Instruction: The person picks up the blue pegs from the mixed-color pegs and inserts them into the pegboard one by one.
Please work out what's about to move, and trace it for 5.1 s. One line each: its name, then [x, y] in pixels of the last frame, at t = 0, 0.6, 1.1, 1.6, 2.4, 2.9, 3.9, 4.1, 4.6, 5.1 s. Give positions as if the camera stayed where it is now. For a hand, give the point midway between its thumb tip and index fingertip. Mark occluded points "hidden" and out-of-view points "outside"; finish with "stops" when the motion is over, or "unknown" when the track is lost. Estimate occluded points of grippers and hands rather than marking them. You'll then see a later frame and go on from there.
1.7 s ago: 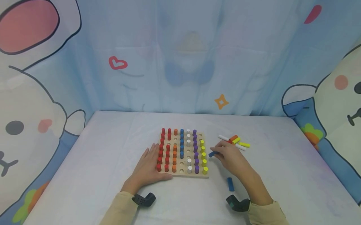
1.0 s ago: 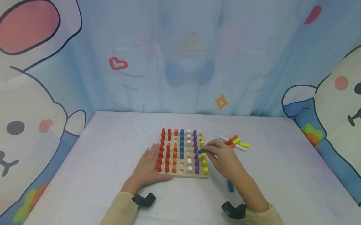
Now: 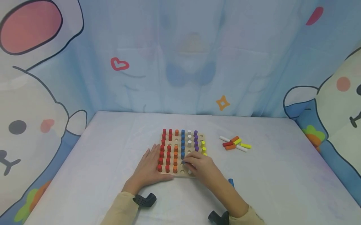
blue wooden peg: [231, 182] [231, 182] [231, 182] [231, 182] [231, 182] [231, 183] [232, 184] [232, 178] [229, 169] [223, 162]
right hand: [193, 162] [192, 165] [191, 164] [191, 163] [192, 164] [201, 163] [233, 179] [233, 176] [233, 171] [228, 164]

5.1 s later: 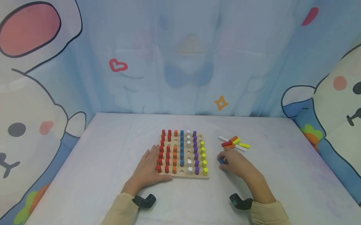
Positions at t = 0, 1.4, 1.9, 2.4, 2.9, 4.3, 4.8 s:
blue wooden peg: [222, 162] [219, 157] [219, 158] [220, 157] [217, 157] [207, 154] [201, 157]
right hand: [227, 163] [226, 157] [226, 158] [226, 158] [225, 156] [218, 153] [211, 156]

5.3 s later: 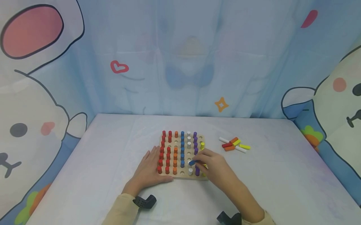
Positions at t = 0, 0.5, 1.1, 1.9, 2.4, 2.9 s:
blue wooden peg: [193, 162] [187, 168] [183, 172] hidden hidden hidden
right hand: [204, 162] [196, 168] [192, 172] [190, 173] [190, 173] unknown

